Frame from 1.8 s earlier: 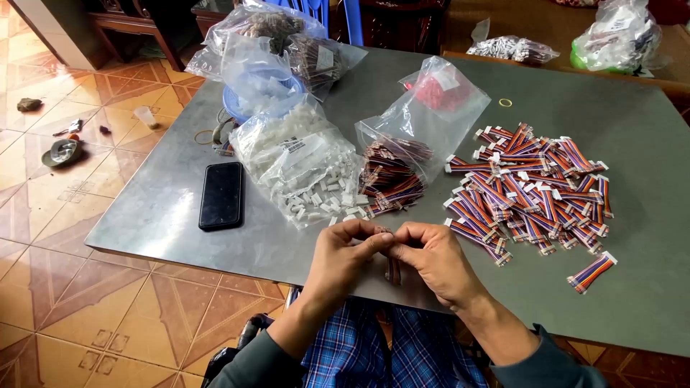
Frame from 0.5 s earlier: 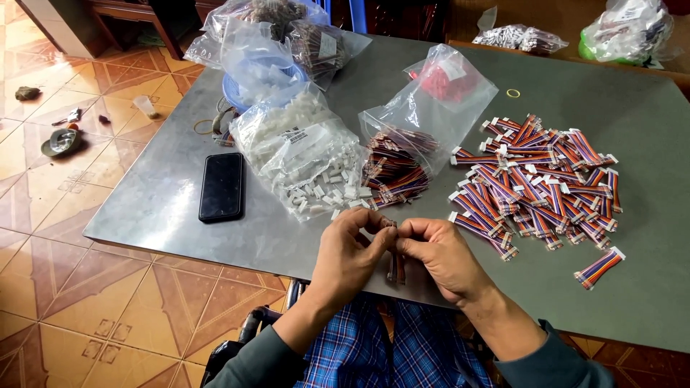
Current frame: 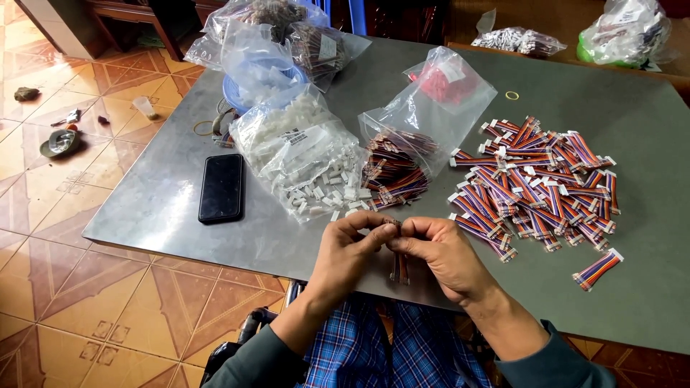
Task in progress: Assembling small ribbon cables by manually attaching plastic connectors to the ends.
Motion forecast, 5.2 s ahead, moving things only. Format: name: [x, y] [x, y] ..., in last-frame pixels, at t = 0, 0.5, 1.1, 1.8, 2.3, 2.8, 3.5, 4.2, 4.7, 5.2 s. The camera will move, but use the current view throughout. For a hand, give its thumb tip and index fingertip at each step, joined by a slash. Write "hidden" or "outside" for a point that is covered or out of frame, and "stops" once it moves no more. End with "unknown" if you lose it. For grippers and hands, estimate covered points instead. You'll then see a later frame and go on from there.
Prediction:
multicolored ribbon cable: [400, 260] [400, 263] [403, 263] [408, 237] [422, 222] [419, 226] [422, 222] [422, 226] [424, 227] [418, 233]
white plastic connector: hidden hidden hidden hidden [351, 214] [366, 214] [387, 213] [390, 217] [392, 220] [397, 225]
left hand: [396, 223]/[399, 229] [400, 231]/[392, 230] [400, 229]/[394, 231] [384, 223]/[376, 235] [338, 218]/[336, 209] [373, 222]/[367, 217] [381, 210]/[388, 201] [386, 213]/[392, 206] [389, 215]/[394, 209] [394, 220]/[397, 210]
right hand: [381, 243]/[395, 252] [381, 247]/[394, 256] [385, 248]/[392, 252] [383, 232]/[380, 238] [407, 216]/[408, 222] [399, 224]/[400, 229] [403, 222]/[403, 227] [403, 224]/[403, 231] [406, 226]/[405, 234] [406, 233]/[409, 240]

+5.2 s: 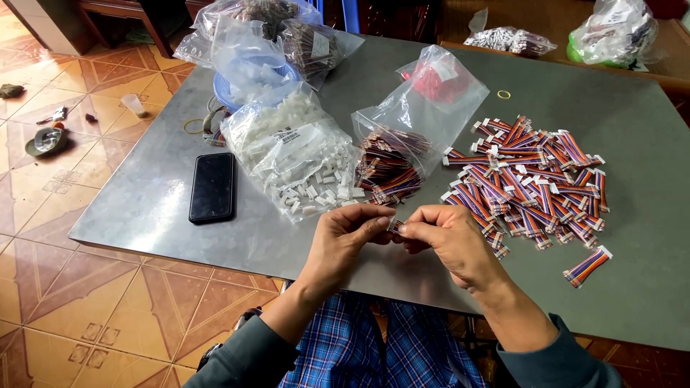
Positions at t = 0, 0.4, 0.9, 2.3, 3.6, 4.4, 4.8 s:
right hand: [400, 232]/[403, 239] [402, 233]/[405, 238] [399, 228]/[400, 236] [403, 228]/[406, 226] [396, 221]/[399, 227] stops

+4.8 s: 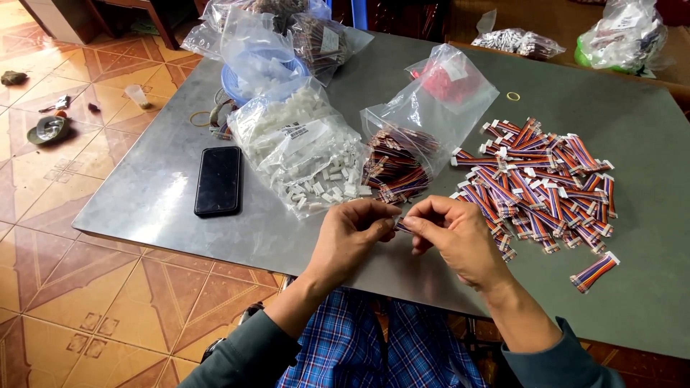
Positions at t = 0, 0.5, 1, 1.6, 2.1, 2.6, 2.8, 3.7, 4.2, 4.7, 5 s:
multicolored ribbon cable: [418, 226] [416, 226] [415, 225] [414, 227] [413, 227] [412, 227] [409, 229] [413, 231] [411, 231] [469, 217] [466, 218]
white plastic connector: [396, 221] [393, 218] [393, 218] [393, 217] [393, 215] [394, 213] [394, 214] [397, 216] [394, 216] [449, 203] [445, 206]
left hand: [390, 223]/[397, 210] [388, 221]/[393, 207] [386, 220]/[391, 207] [389, 219]/[393, 207] [394, 208]/[395, 214] [395, 206]/[399, 216] [390, 208]/[394, 217] [395, 209]/[397, 227] [390, 209]/[391, 228] [385, 197]/[391, 192] [383, 177]/[384, 176]
right hand: [404, 220]/[404, 223] [398, 229]/[400, 236] [397, 226]/[398, 230] [397, 224]/[396, 230] [397, 219]/[395, 224] [398, 215]/[393, 224] [396, 217]/[389, 226] [394, 223]/[391, 230] [393, 227]/[389, 238] [451, 223]/[455, 205] [446, 222]/[453, 207]

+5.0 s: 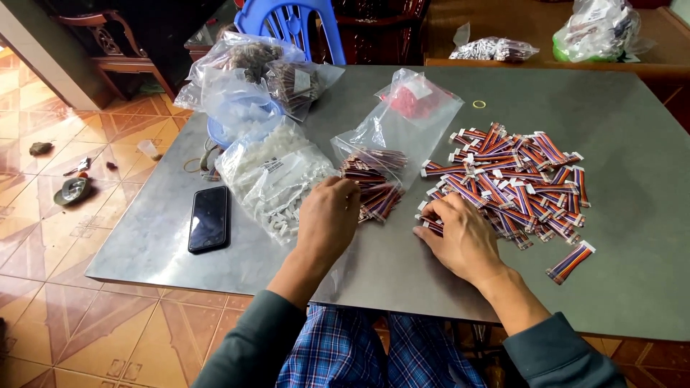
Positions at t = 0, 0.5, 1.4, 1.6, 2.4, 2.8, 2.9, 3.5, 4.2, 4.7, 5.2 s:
multicolored ribbon cable: [364, 194] [366, 230] [376, 251] [380, 251] [376, 281] [382, 256] [381, 255] [391, 244] stops
white plastic connector: hidden hidden [309, 236] [309, 236] [309, 236] [309, 236] [309, 236] [306, 238] [352, 237] [357, 237] [358, 240]
left hand: [355, 197]/[357, 196] [368, 251]/[354, 229] [378, 280]/[368, 229] [378, 280]/[375, 240] [371, 257]/[367, 255] [357, 243]/[357, 250] [356, 244]/[354, 254] [317, 239]/[307, 235] [359, 240]/[359, 227] [356, 237]/[363, 227] [358, 240]/[364, 229]
right hand: [421, 232]/[427, 216] [363, 253]/[361, 252] [365, 249]/[371, 250] [365, 247]/[371, 252] [358, 272]/[368, 279] [356, 255]/[355, 262] [356, 255]/[352, 262] [373, 241]/[377, 252] stops

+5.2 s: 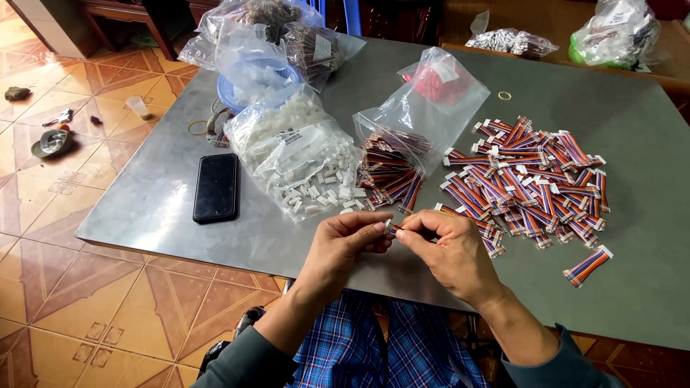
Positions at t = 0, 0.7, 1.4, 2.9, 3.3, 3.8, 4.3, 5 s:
left hand: [384, 225]/[389, 214] [388, 234]/[391, 219] [380, 238]/[387, 224] [383, 231]/[387, 217] [380, 230]/[387, 215] [380, 228]/[387, 213] [380, 230]/[385, 217] [382, 217]/[387, 228]

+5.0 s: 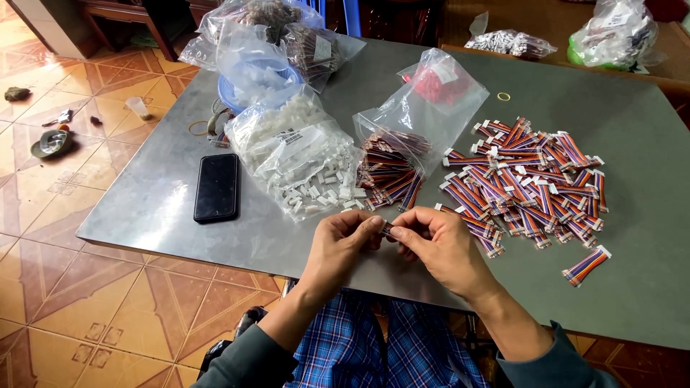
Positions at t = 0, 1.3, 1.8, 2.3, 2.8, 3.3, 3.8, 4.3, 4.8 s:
multicolored ribbon cable: [408, 235] [403, 235] [403, 240] [437, 237] [482, 208] [489, 207] [478, 208] [483, 211] [483, 211]
white plastic connector: [384, 226] [389, 223] [386, 226] [418, 212] [463, 195] [469, 194] [464, 196] stops
multicolored ribbon cable: hidden hidden hidden hidden hidden hidden [398, 183] [397, 219] [402, 226]
left hand: [382, 217]/[387, 227] [388, 214]/[393, 232] [382, 216]/[385, 233] [395, 224]/[394, 226] [403, 205]/[391, 201] [388, 205]/[388, 186] [382, 207]/[384, 190] [395, 241]/[382, 213] [401, 250]/[389, 212]
right hand: [393, 230]/[391, 234] [384, 231]/[384, 237] [390, 236]/[387, 245] [418, 222]/[417, 232] [466, 215]/[463, 200] [471, 217]/[472, 197] [464, 216]/[463, 197] [387, 241]/[386, 238] [395, 239]/[394, 231]

